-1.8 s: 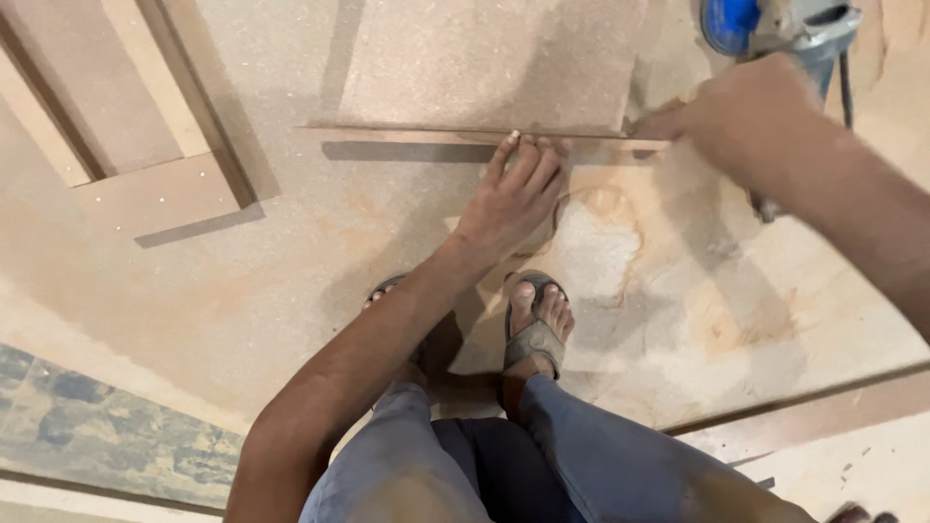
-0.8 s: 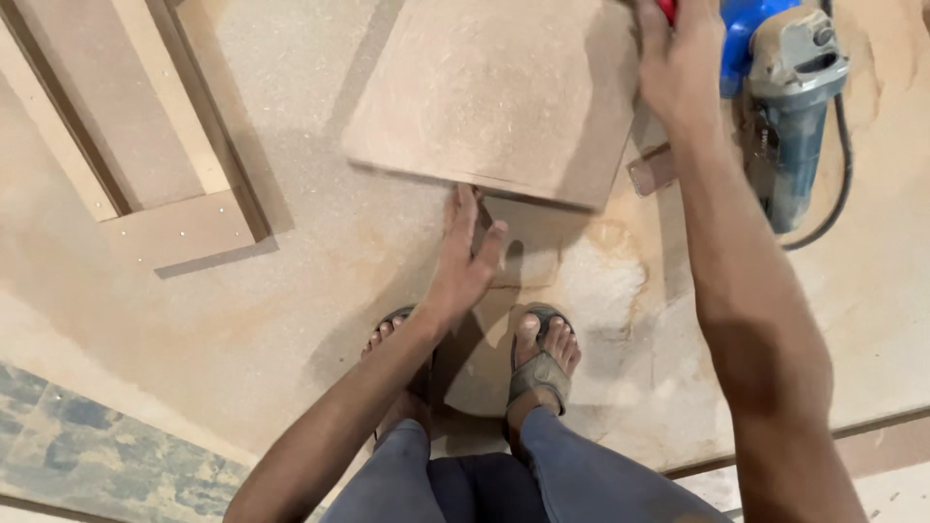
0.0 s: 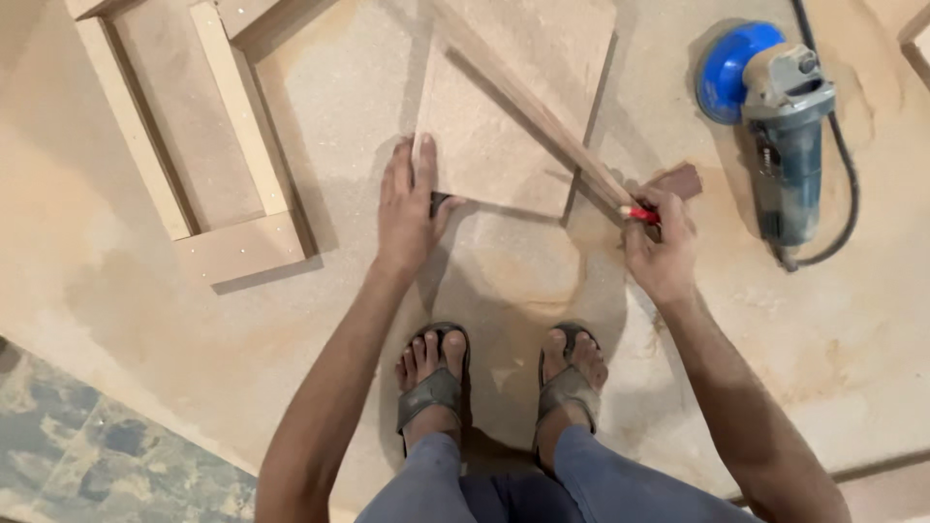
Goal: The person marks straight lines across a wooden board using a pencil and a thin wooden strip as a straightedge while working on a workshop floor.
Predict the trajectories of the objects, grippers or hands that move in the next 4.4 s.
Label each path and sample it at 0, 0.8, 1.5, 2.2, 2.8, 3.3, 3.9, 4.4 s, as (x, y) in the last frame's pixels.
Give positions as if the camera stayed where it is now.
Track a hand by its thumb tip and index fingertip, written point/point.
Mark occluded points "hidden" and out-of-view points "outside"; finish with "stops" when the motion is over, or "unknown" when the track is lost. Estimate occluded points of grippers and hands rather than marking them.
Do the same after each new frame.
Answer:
thin wooden strip: (526, 99) (513, 140) (508, 152) (509, 156) (508, 156) (502, 159) (504, 162) (499, 157)
red pencil: (644, 215) (609, 178) (575, 187) (572, 188) (570, 188) (568, 189) (590, 145) (532, 141)
left hand: (465, 201)/(427, 135) (450, 172)/(440, 123) (444, 158)/(442, 142) (441, 161)/(439, 145) (452, 169)/(448, 146) (490, 202)/(532, 161) (509, 213)/(534, 163) (515, 203)/(530, 160)
right hand: (635, 218)/(637, 195) (603, 177)/(604, 144) (569, 172)/(577, 164) (568, 174)/(576, 167) (567, 174)/(575, 167) (567, 177)/(573, 169) (619, 173)/(602, 139) (559, 148)/(553, 132)

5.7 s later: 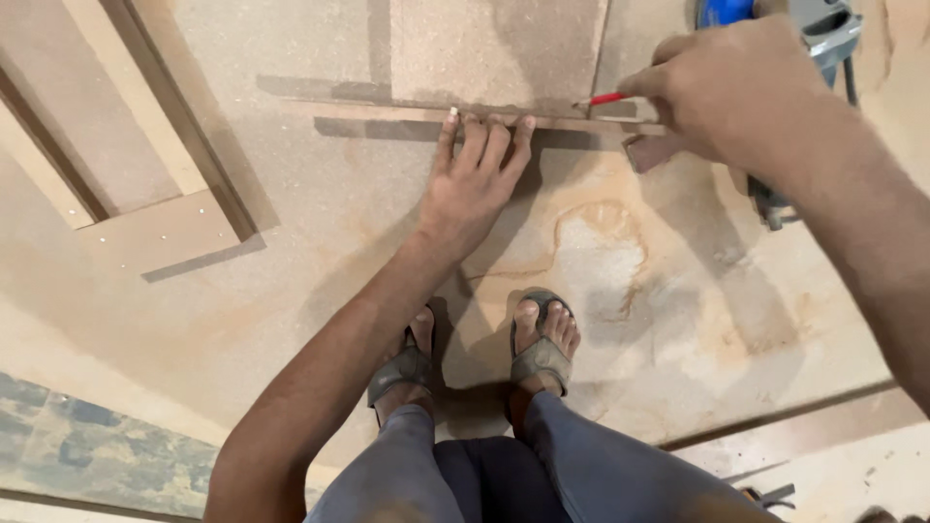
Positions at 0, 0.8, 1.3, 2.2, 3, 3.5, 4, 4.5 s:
thin wooden strip: (477, 118) (475, 117) (480, 112) outside outside outside outside outside
red pencil: (606, 99) (448, 94) (673, 21) outside (580, 19) (576, 47) stops
trapezoid wooden board: (497, 52) (497, 52) (497, 52) outside outside stops
left hand: (497, 175)/(526, 118) (502, 176)/(517, 130) (495, 175)/(521, 119) (479, 125)/(415, 78) (347, 25)/outside (347, 7)/outside (345, 4)/outside (346, 15)/outside
right hand: (650, 146)/(640, 86) (501, 103)/(494, 91) (710, 61)/(716, 50) outside (605, 26)/outside (575, 18)/outside (579, 10)/outside (578, 13)/outside

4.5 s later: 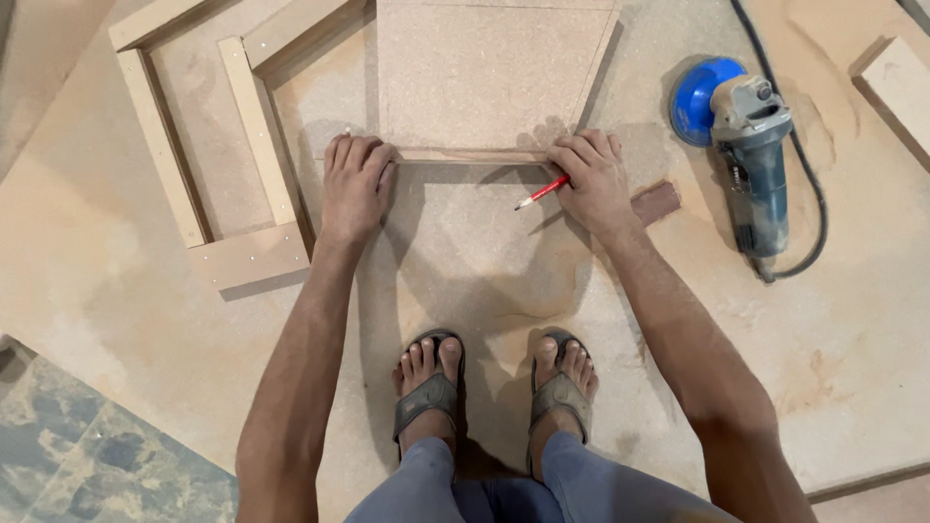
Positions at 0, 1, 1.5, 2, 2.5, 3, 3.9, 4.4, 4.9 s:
thin wooden strip: (472, 155) (464, 170) (456, 168) (429, 173) (454, 177) (461, 177) (462, 178) (497, 139) (616, 78)
red pencil: (546, 190) (550, 169) (504, 140) (390, 149) (588, 143) (468, 158) (617, 125) (583, 171) (643, 129)
trapezoid wooden board: (488, 76) (488, 76) (488, 76) (488, 76) (488, 76) (488, 76) (488, 76) (488, 76) (486, 101)
left hand: (392, 168)/(391, 150) (469, 211)/(479, 166) (470, 205)/(478, 168) (476, 215)/(481, 177) (471, 214)/(481, 173) (472, 215)/(480, 177) (468, 215)/(478, 174) (431, 204)/(408, 160) (434, 178)/(397, 127)
right hand: (550, 168)/(550, 156) (567, 183)/(552, 138) (531, 137)/(521, 125) (425, 142)/(411, 143) (607, 134)/(602, 134) (502, 156)/(491, 146) (644, 118)/(642, 115) (600, 165)/(599, 153) (610, 129)/(596, 126)

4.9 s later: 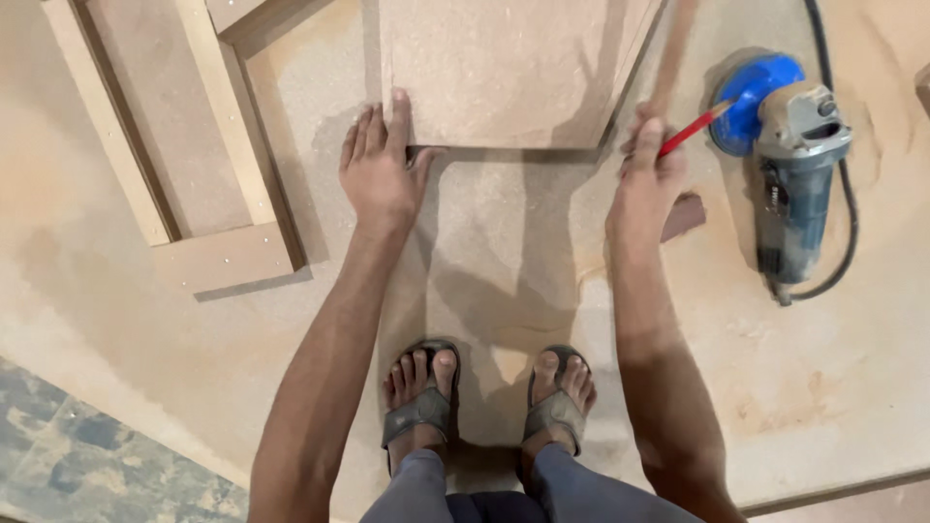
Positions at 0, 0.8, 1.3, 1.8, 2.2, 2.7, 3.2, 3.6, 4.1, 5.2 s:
thin wooden strip: (671, 61) outside outside outside outside (677, 0) (800, 23) (781, 31) (662, 52) (539, 71)
red pencil: (692, 129) (681, 119) (489, 34) outside outside (677, 107) (801, 117) (788, 126) (692, 127) (591, 186)
trapezoid wooden board: (509, 70) outside outside outside outside stops
L-shaped wooden frame panel: (167, 109) (130, 49) (152, 27) (156, 55) (306, 129) (341, 135) (305, 134) (389, 195) (399, 211) (325, 158)
left hand: (437, 153)/(396, 91) (290, 142)/(225, 96) (275, 146)/(211, 104) (285, 170)/(228, 124) (339, 251)/(301, 205) (271, 112)/(240, 102) (281, 159)/(265, 127) (432, 261)/(393, 175) (477, 241)/(455, 143) (413, 251)/(438, 153)
right hand: (653, 125)/(635, 116) (632, 120)/(644, 100) (482, 64)/(524, 2) outside outside (644, 108)/(645, 100) (730, 105)/(728, 93) (722, 117)/(709, 112) (658, 149)/(650, 135) (576, 194)/(583, 171)

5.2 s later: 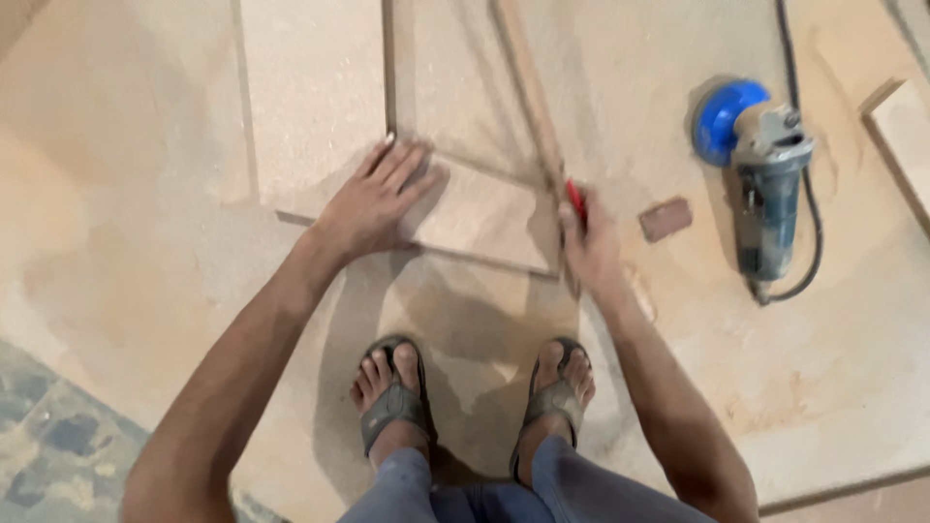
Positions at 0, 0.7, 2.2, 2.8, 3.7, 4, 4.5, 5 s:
thin wooden strip: (532, 99) (482, 73) (351, 204) (353, 206) (354, 211) (357, 210) stops
red pencil: (575, 199) (537, 162) (375, 223) (380, 232) (379, 238) stops
L-shaped wooden frame panel: (341, 157) (365, 86) (353, 154) stops
left hand: (410, 257)/(441, 165) (422, 273)/(383, 194) (322, 227)/(305, 206) (324, 224)/(313, 212) (326, 227)/(315, 215) (330, 227)/(318, 215) (373, 252)/(351, 216) (364, 251)/(350, 214)
right hand: (563, 205)/(568, 186) (523, 168)/(524, 156) (380, 204)/(369, 193) (375, 210)/(369, 198) (371, 213)/(367, 201) (369, 215)/(369, 201) (374, 213)/(364, 200) (386, 219)/(366, 203)

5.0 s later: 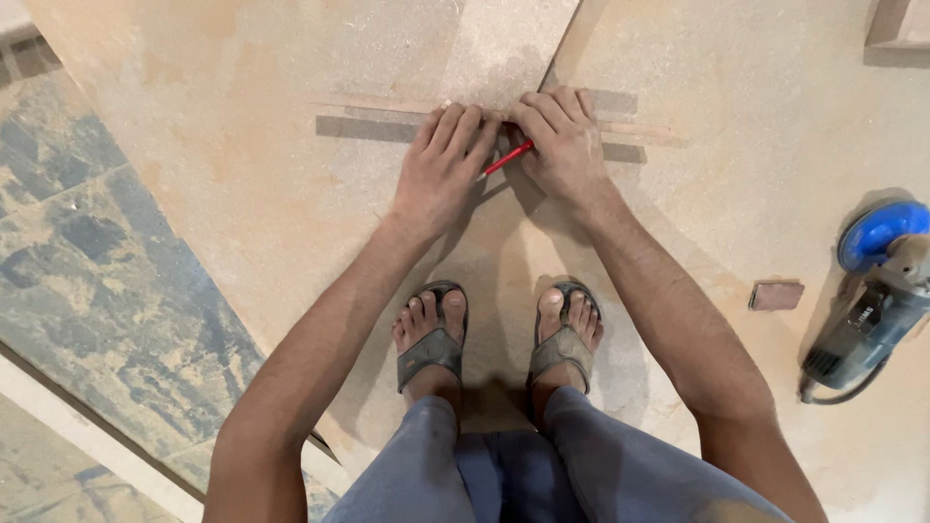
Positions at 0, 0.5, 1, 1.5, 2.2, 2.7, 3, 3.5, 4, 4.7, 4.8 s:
thin wooden strip: (497, 118) (484, 113) (485, 106) (483, 106) (483, 116) (479, 116) (480, 116) (491, 115) (487, 116) (492, 100) (521, 25)
red pencil: (509, 157) (567, 76) (530, 93) (464, 86) (546, 91) (451, 97) (512, 99) (493, 101) (513, 99) (557, 126) (605, 99)
left hand: (477, 159)/(489, 113) (469, 166)/(482, 105) (473, 165)/(487, 105) (486, 167)/(487, 126) (474, 167)/(481, 113) (479, 175)/(483, 135) (468, 167)/(480, 114) (476, 167)/(485, 113) (475, 165)/(486, 113) (469, 167)/(451, 112) (483, 167)/(429, 105)
right hand: (517, 135)/(512, 109) (604, 106)/(582, 71) (569, 105)/(552, 81) (491, 101)/(490, 80) (596, 84)/(567, 82) (484, 112)/(484, 93) (556, 91)/(556, 91) (521, 110)/(518, 92) (553, 98)/(552, 93) (583, 124)/(578, 96) (613, 106)/(611, 83)

